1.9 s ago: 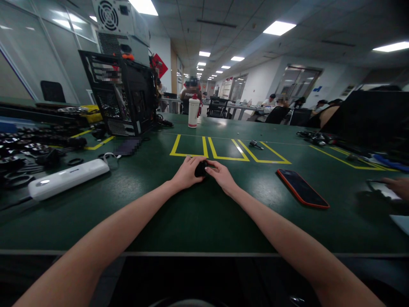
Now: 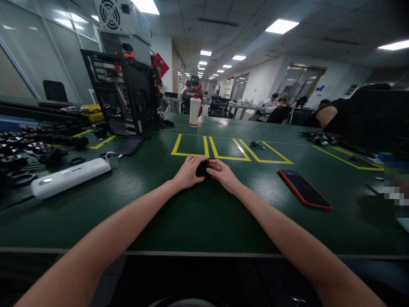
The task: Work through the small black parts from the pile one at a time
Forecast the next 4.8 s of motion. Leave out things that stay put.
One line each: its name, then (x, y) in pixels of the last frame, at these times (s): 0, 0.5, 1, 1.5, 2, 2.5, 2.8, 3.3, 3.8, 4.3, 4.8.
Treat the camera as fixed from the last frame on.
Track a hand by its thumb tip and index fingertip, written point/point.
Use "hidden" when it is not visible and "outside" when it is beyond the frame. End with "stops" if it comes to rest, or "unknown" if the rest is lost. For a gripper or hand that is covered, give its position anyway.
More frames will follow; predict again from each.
round black plastic part: (202, 169) (202, 169) (202, 169) (202, 169) (202, 169) (202, 168) (202, 169) (202, 169) (202, 169) (202, 169) (193, 168)
left hand: (203, 176)/(209, 159) (204, 176)/(209, 159) (204, 176)/(209, 160) (204, 176)/(209, 159) (204, 176)/(209, 159) (204, 176)/(209, 159) (204, 176)/(208, 159) (204, 176)/(208, 160) (204, 176)/(208, 159) (204, 176)/(208, 159) (194, 176)/(198, 159)
right hand: (208, 170)/(207, 162) (208, 168)/(207, 161) (208, 167)/(207, 161) (209, 167)/(208, 161) (208, 168)/(208, 163) (207, 171)/(208, 163) (208, 167)/(208, 161) (208, 168)/(208, 164) (207, 170)/(208, 163) (207, 170)/(207, 162) (197, 168)/(197, 160)

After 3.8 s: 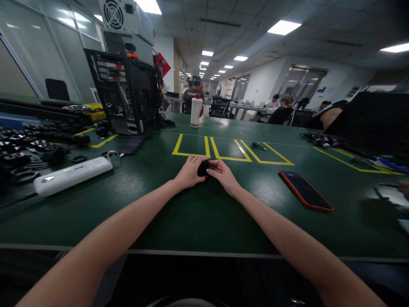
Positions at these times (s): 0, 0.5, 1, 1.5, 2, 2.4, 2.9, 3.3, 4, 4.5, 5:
round black plastic part: (203, 169) (203, 169) (194, 168) (184, 166) (204, 171) stops
left hand: (205, 176)/(209, 159) (205, 176)/(210, 159) (195, 176)/(200, 159) (185, 175)/(190, 157) (204, 179)/(209, 161) (207, 179)/(213, 161) stops
right hand: (209, 170)/(209, 163) (209, 170)/(208, 162) (198, 168)/(198, 160) (189, 168)/(190, 162) (208, 174)/(209, 165) (213, 170)/(212, 163) stops

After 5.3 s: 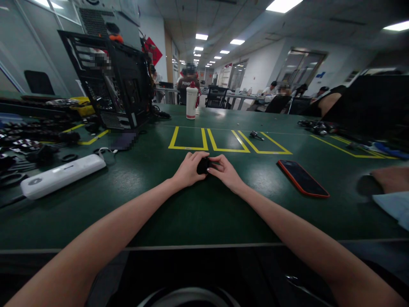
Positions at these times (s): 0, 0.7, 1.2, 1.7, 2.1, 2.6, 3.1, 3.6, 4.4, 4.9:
round black plastic part: (203, 166) (203, 166) (203, 166) (203, 166) (203, 165) (203, 166) (203, 166) (204, 165) (198, 184) (135, 227)
small black ring cap: hidden hidden hidden hidden hidden hidden hidden hidden (209, 187) (206, 235)
left hand: (205, 174)/(210, 155) (205, 173)/(210, 156) (205, 173)/(210, 156) (205, 174)/(210, 156) (205, 173)/(210, 155) (205, 173)/(211, 155) (206, 173)/(211, 155) (205, 173)/(210, 155) (204, 198)/(206, 175) (134, 240)/(150, 203)
right hand: (210, 170)/(211, 162) (211, 165)/(211, 159) (210, 168)/(210, 161) (210, 170)/(210, 162) (209, 171)/(210, 161) (209, 172)/(210, 160) (210, 171)/(210, 159) (210, 172)/(210, 159) (211, 196)/(207, 185) (203, 252)/(197, 221)

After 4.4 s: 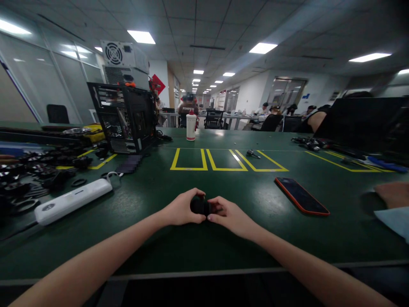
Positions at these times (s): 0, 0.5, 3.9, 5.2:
round black plastic part: (198, 206) (138, 251) hidden (202, 179)
small black ring cap: (208, 208) (207, 259) hidden hidden
left hand: (203, 219)/(205, 196) (137, 266)/(153, 226) unknown
right hand: (210, 218)/(207, 206) (204, 278)/(198, 243) (158, 287)/(152, 254) (208, 183)/(206, 174)

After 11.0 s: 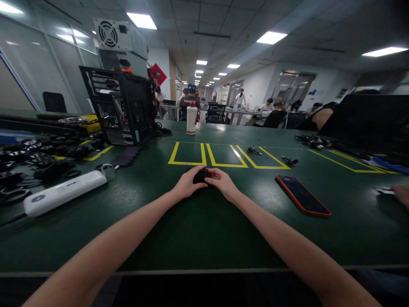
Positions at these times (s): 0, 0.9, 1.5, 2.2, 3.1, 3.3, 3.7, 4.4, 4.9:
left hand: (206, 186)/(207, 166) (206, 186)/(206, 166) (206, 186)/(206, 166) (204, 187)/(206, 166) (199, 181)/(204, 162) (200, 183)/(207, 165) (206, 187)/(210, 168) stops

